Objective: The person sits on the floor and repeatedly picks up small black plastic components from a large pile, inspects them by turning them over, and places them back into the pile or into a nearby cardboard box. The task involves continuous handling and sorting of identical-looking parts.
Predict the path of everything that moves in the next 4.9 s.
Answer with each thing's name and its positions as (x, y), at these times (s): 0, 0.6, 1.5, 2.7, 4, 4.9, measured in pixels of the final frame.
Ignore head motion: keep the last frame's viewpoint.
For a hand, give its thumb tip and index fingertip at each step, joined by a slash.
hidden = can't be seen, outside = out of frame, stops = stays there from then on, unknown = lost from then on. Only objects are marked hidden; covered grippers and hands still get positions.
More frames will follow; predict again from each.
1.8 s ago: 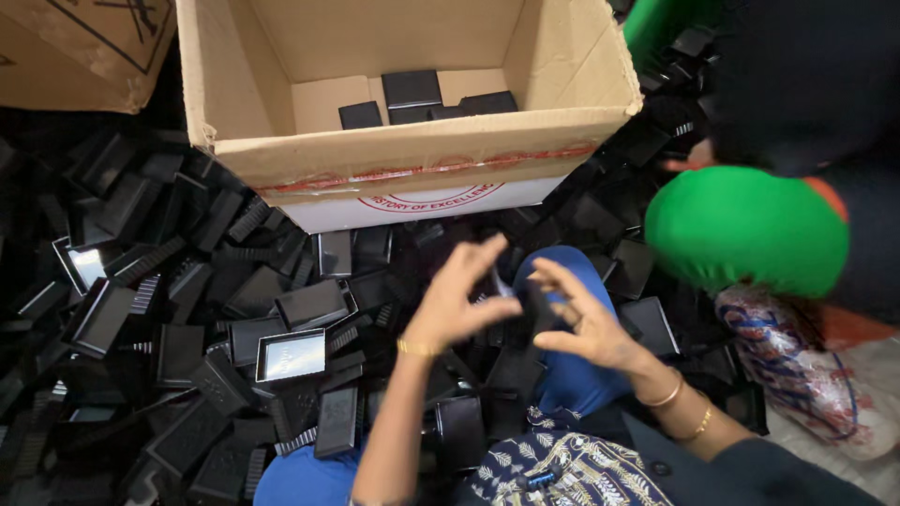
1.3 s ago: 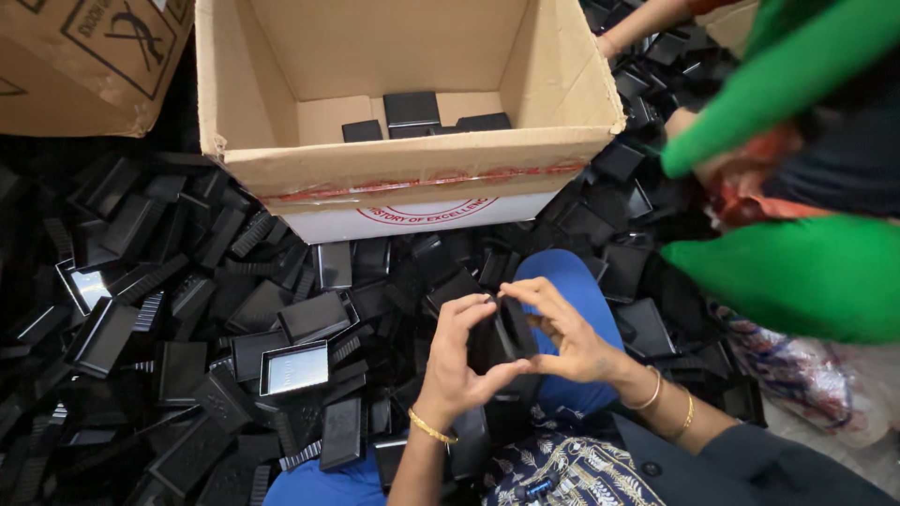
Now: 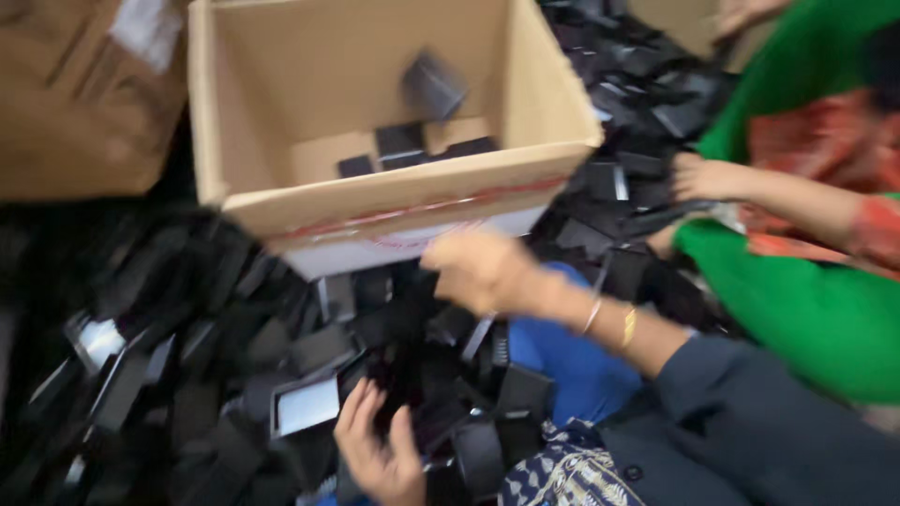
black plastic case: hidden hidden (498, 343) (475, 377) (461, 142) hidden
left hand: (401, 414)/(374, 400) (404, 402)/(390, 391) (452, 423)/(448, 414) (495, 419)/(459, 381) (419, 404)/(353, 387) (449, 408)/(404, 383)
right hand: (443, 290)/(433, 259) (473, 368)/(471, 328) (517, 356)/(485, 305) (503, 416)/(454, 336) (501, 158)/(494, 125) (468, 367)/(465, 368)

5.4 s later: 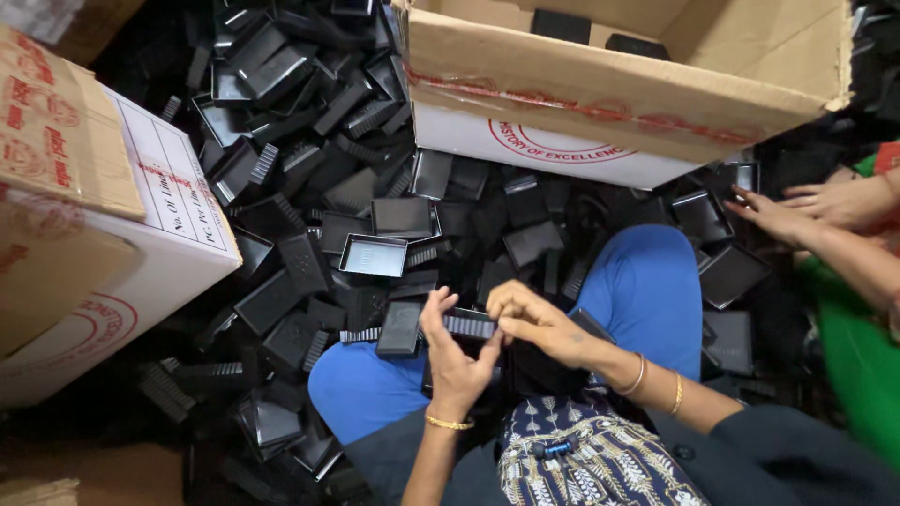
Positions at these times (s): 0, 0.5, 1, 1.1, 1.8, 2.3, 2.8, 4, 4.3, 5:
black plastic case half: (468, 327) (443, 347) (422, 351) (428, 347) (422, 344) (407, 348) (398, 355) (480, 317) (492, 307) (502, 251)
left hand: (496, 333)/(432, 293) (433, 352)/(376, 300) (377, 338)/(394, 303) (385, 332)/(401, 300) (381, 335)/(387, 303) (366, 344)/(379, 314) (357, 354)/(370, 323) (513, 341)/(461, 294) (517, 335)/(471, 278) (469, 322)/(441, 286)
right hand: (505, 323)/(499, 315) (489, 254)/(470, 229) (478, 301)/(468, 235) (559, 370)/(569, 266) outside/(560, 502) (536, 269)/(548, 249) (532, 267)/(523, 252) (519, 306)/(494, 285) (523, 306)/(490, 279) (552, 241)/(543, 226)

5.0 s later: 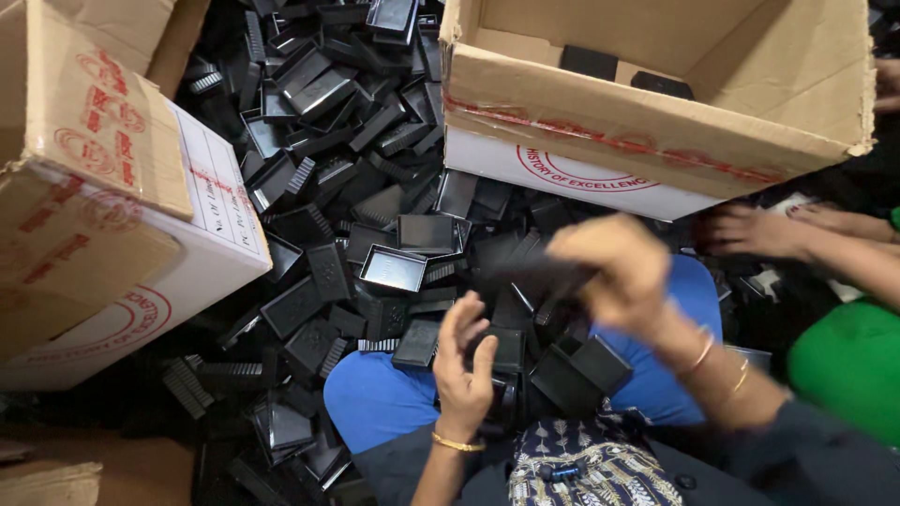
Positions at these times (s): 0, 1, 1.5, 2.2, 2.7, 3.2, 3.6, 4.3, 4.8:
ribbed black plastic case half: hidden hidden (563, 219) (597, 207) (612, 238) (565, 246) (551, 247) (664, 226) (637, 220)
left hand: (493, 341)/(468, 304) (498, 338)/(487, 315) (477, 350)/(455, 325) (500, 357)/(491, 339) (251, 440)/(246, 441) (266, 463)/(259, 487) (333, 268)/(266, 300) (531, 226)/(506, 192) (335, 361)/(321, 353)
right hand: (580, 267)/(573, 252) (654, 111)/(743, 19) (558, 274)/(563, 240) (571, 251)/(583, 233) (623, 275)/(634, 271) (580, 274)/(593, 257) (576, 277)/(584, 260) (701, 247)/(682, 236) (682, 241)/(679, 240)

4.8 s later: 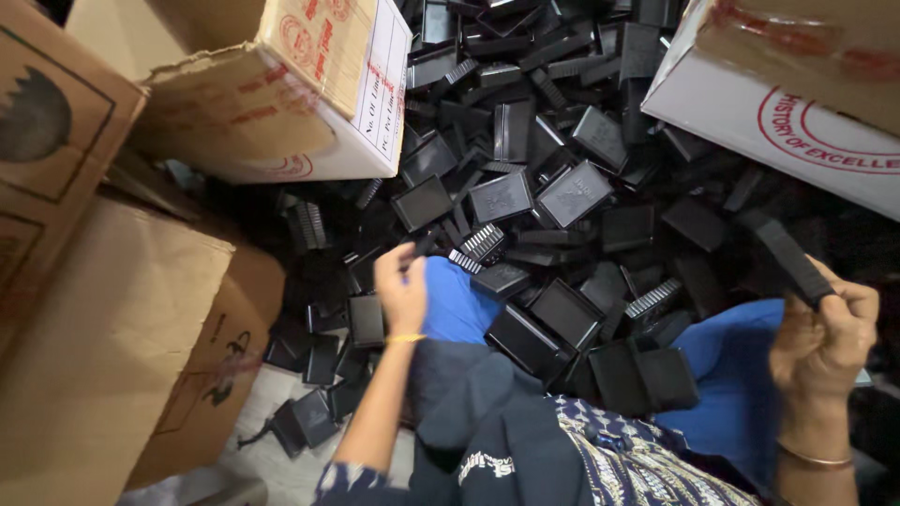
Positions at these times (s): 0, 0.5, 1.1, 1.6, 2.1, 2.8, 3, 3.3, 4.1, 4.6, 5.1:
ribbed black plastic case half: (787, 260) (782, 273) (768, 283) (761, 283) (769, 285) (758, 299) (748, 300) (793, 322) (837, 341) (838, 351) (849, 376)
left hand: (418, 260)/(410, 249) (398, 384)/(394, 344) (415, 396)/(391, 357) (385, 376)/(368, 338) (370, 281)/(340, 265) (560, 312)/(555, 271) (588, 309)/(593, 275) (610, 304)/(625, 295) (636, 330)/(635, 284) (590, 303)/(598, 286) (476, 143)/(478, 124)
right hand: (832, 305)/(828, 302) (816, 314)/(817, 318) (807, 321)/(810, 319) (802, 318)/(806, 313) (806, 323)/(812, 325) (806, 329)/(798, 329) (794, 329)/(787, 328) (845, 356)/(841, 348) outside outside outside

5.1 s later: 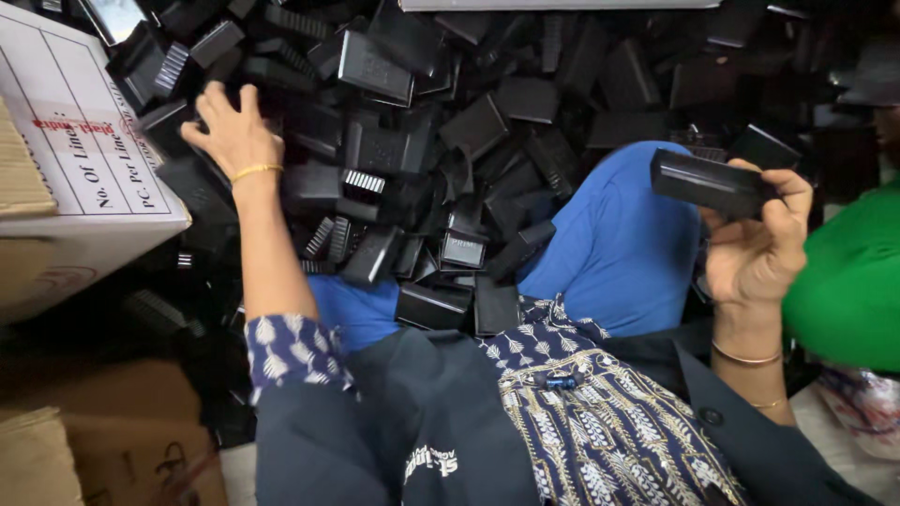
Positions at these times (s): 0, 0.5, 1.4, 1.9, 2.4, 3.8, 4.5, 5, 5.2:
ribbed black plastic case half: (710, 183) (619, 179) (498, 277) (506, 246) (506, 246) hidden hidden hidden hidden
black plastic case half: hidden hidden hidden hidden hidden hidden (355, 222) (391, 273) (388, 275)
left hand: (268, 115)/(254, 93) (398, 275)/(427, 234) (488, 246)/(494, 227) (511, 290)/(503, 237) (520, 297)/(493, 234) (447, 163)/(429, 140) (340, 234)/(327, 206) (406, 285)/(369, 243) (388, 305)/(385, 256)
right hand: (774, 203)/(773, 179) (671, 195)/(683, 153) (525, 275)/(505, 229) (532, 268)/(538, 186) (541, 229)/(530, 177) outside (495, 90)/(501, 63) (480, 117)/(497, 98) (496, 126)/(502, 102)

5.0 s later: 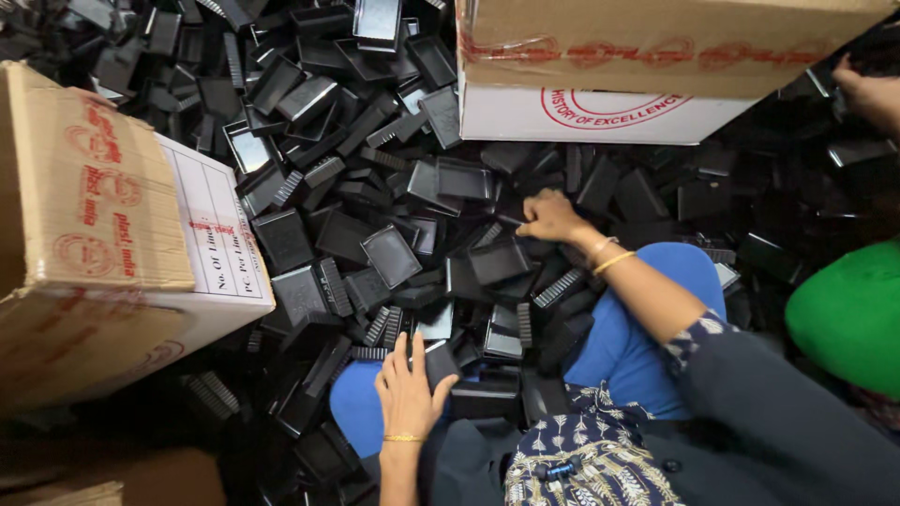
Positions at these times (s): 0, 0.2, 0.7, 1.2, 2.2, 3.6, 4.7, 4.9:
black plastic case half: (439, 365) (435, 368) (491, 331) (505, 333) hidden hidden hidden hidden
black plastic case half: (512, 214) (509, 220) (503, 312) (511, 323) hidden hidden hidden hidden
black plastic case: hidden hidden hidden hidden hidden (439, 331) (379, 289) (460, 174)
black plastic case half: hidden hidden hidden hidden hidden hidden (530, 278) (592, 325)
left hand: (451, 378)/(421, 336) (433, 399)/(435, 349) (502, 358)/(478, 310) (527, 372)/(485, 311) (461, 349)/(434, 321) (428, 353)/(419, 332) (386, 322)/(339, 313) (446, 198)/(423, 189)
right hand: (517, 231)/(530, 216) (533, 238)/(537, 219) (516, 353)/(493, 286) (528, 349)/(509, 282) (590, 73)/(629, 27) (454, 339)/(435, 308) (554, 266)/(538, 256) (604, 278)/(572, 285)

